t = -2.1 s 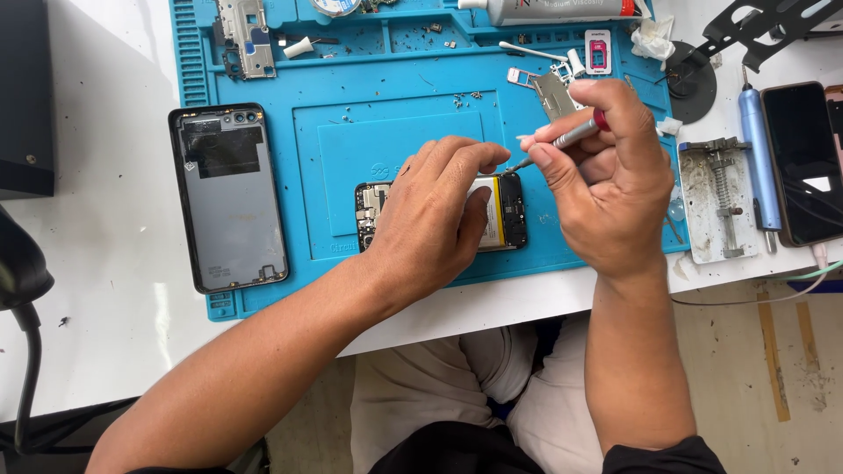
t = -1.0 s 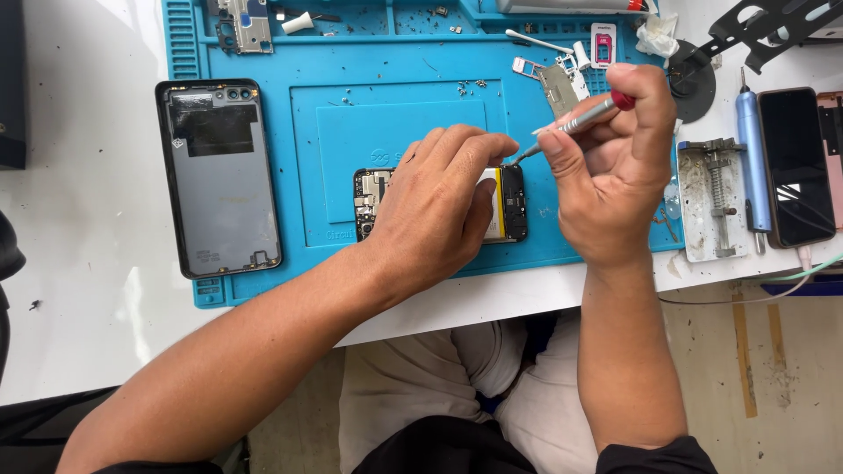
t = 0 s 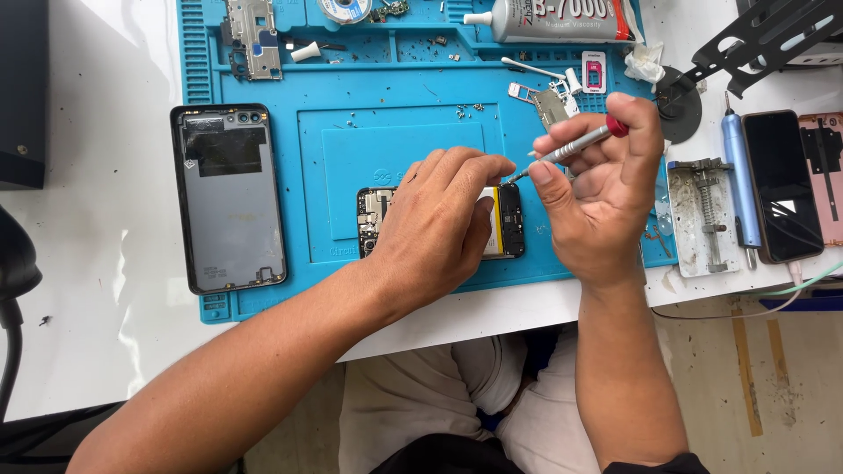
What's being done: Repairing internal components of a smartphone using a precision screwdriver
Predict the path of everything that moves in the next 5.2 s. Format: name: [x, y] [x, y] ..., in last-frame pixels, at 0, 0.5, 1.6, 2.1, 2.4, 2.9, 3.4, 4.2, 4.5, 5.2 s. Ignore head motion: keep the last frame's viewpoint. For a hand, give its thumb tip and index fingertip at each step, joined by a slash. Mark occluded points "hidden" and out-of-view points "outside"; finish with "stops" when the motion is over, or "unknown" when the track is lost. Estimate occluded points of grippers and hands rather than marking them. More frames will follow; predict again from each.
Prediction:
silver precision screwdriver with red cap: [570, 150] [574, 148] [586, 150] [580, 168] [576, 170] [573, 175] [570, 177] hidden hidden [585, 174]
left hand: [481, 204]/[508, 171] [478, 202]/[507, 169] [483, 202]/[509, 169] [480, 203]/[509, 170] [481, 202]/[507, 169] [481, 202]/[507, 171] [482, 201]/[507, 172] [485, 212]/[507, 167] [486, 225]/[515, 169] [477, 234]/[510, 169]
right hand: [537, 165]/[612, 105] [556, 163]/[616, 100] [565, 158]/[645, 101] [560, 178]/[625, 117] [557, 180]/[618, 122] [554, 186]/[611, 129] [552, 184]/[610, 130] unknown

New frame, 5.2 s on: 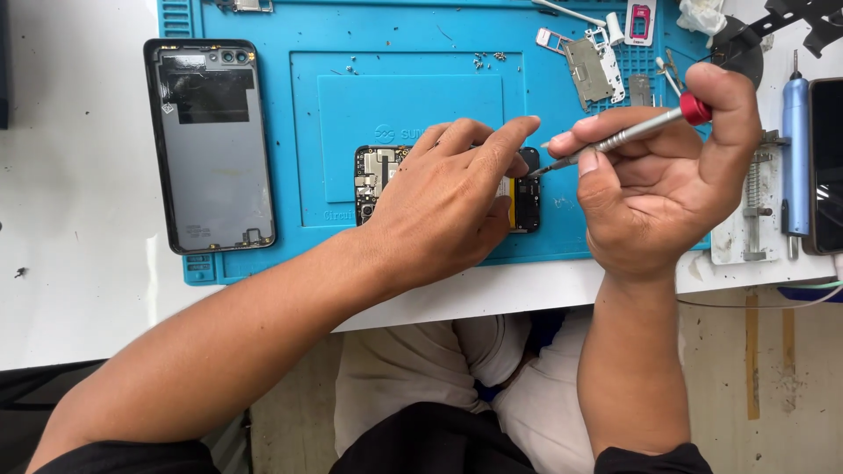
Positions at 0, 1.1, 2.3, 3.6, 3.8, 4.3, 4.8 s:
silver precision screwdriver with red cap: [622, 138] [599, 152] [600, 139] [592, 150] [599, 148] stops
right hand: [592, 146]/[690, 77] [573, 161]/[648, 107] [588, 150]/[650, 85] [565, 162]/[631, 99] [553, 160]/[650, 101] [559, 157]/[656, 96] [559, 156]/[651, 102]

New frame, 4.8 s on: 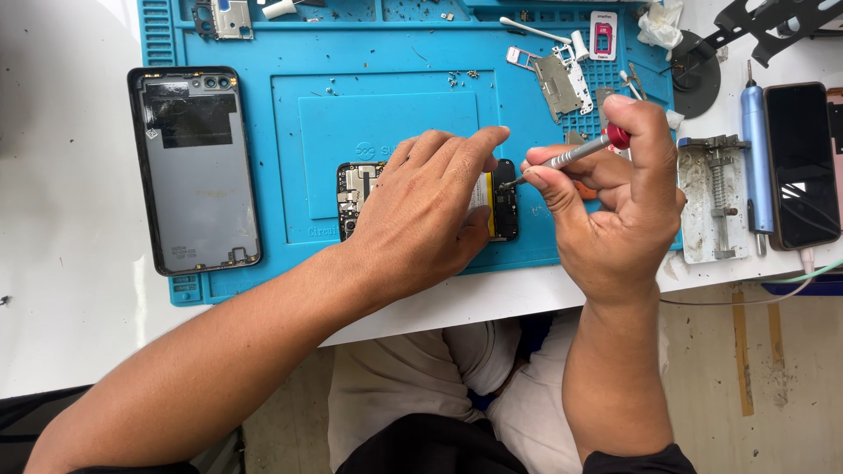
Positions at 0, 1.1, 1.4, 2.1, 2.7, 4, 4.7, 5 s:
silver precision screwdriver with red cap: [570, 157] [634, 185] [638, 183] [644, 182] [649, 182] [687, 162] [610, 229] [608, 228]
metal motherboard shield plate with blue patch: [227, 18] [227, 18] [227, 18] [227, 18] [227, 18] [227, 18] outside outside
left hand: [471, 216]/[501, 139] [505, 199]/[511, 206] [509, 195]/[520, 200] [510, 199]/[522, 196] [481, 201]/[526, 183] [484, 177]/[495, 171] [229, 28]/outside [223, 25]/outside
right hand: [531, 165]/[610, 113] [583, 188]/[729, 141] [585, 186]/[735, 140] [591, 183]/[746, 137] [605, 177]/[753, 144] [686, 154]/[816, 101] [602, 222]/[689, 166] [601, 221]/[683, 168]

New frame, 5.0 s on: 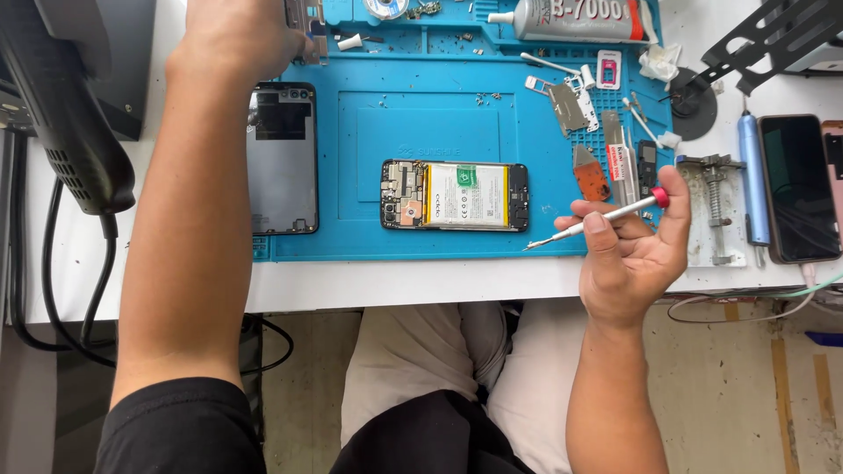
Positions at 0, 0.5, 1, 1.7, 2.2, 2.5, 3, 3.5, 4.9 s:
silver precision screwdriver with red cap: [601, 220] [597, 219] [594, 221] [592, 223] [592, 225] [593, 225] [598, 220] [528, 165] [533, 183]
metal motherboard shield plate with blue patch: [308, 29] [394, 138] [395, 177] [400, 186] [401, 188] [405, 191] stops
left hand: [307, 52]/[287, 14] [386, 129]/[397, 109] [390, 181]/[399, 145] [407, 221]/[405, 160] [408, 220]/[407, 163] [407, 225]/[407, 171] [413, 213]/[406, 175] [432, 186]/[438, 162] [436, 184]/[439, 195]
right hand: [594, 212]/[664, 171] [591, 210]/[657, 172] [585, 211]/[652, 171] [584, 216]/[646, 176] [583, 218]/[646, 178] [584, 219]/[649, 179] [593, 212]/[665, 175] [523, 159]/[592, 120] [528, 185]/[604, 167]

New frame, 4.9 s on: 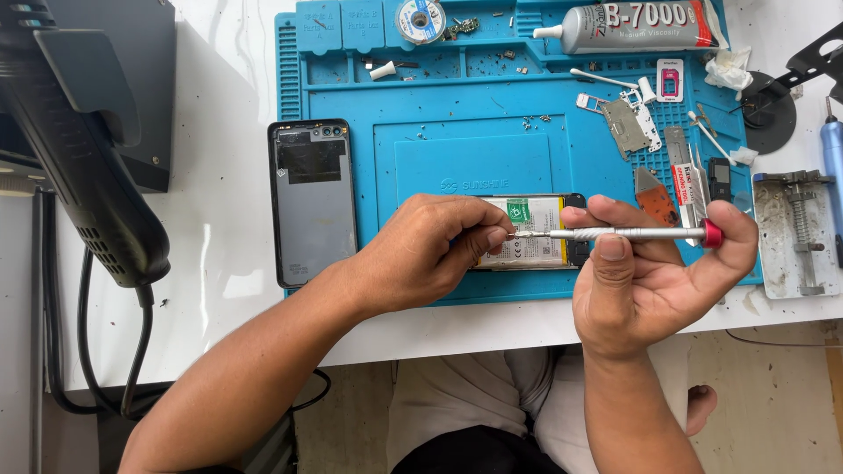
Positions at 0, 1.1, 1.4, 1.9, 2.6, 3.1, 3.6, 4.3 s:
silver precision screwdriver with red cap: [616, 233] [539, 261] [535, 262] [514, 264] [510, 254] [501, 251] [502, 253] [510, 244]
left hand: [498, 234]/[500, 243] [461, 246]/[443, 199] [461, 246]/[442, 200] [461, 249]/[428, 214] [453, 254]/[426, 213] [451, 251]/[421, 214] [451, 250]/[425, 212] [410, 203]/[426, 216]
right hand: [609, 235]/[708, 216] [529, 268]/[587, 230] [528, 268]/[583, 230] [508, 280]/[543, 235] [485, 266]/[528, 232] [474, 268]/[509, 223] [478, 269]/[508, 227] [477, 263]/[518, 216]

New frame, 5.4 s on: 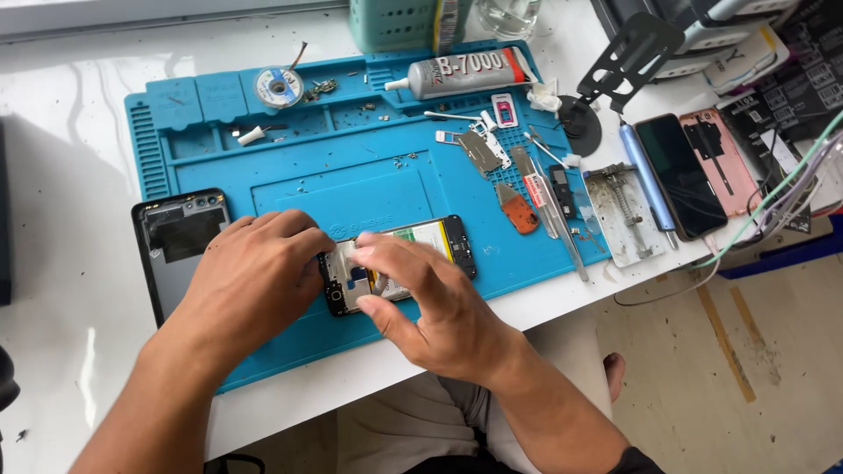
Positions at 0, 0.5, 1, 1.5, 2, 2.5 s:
silver precision screwdriver with red cap: [367, 270] [360, 291] [375, 286] [351, 164] [343, 164] [370, 174]
left hand: [313, 261]/[326, 249] [325, 257]/[322, 255] [312, 248]/[321, 248] [284, 240]/[262, 256] [294, 245]/[271, 255] [305, 223]/[293, 195]
right hand: [359, 302]/[362, 261] [351, 321]/[352, 268] [374, 293]/[373, 251] [348, 156]/[371, 137] [351, 155]/[366, 147] [375, 163]/[391, 145]

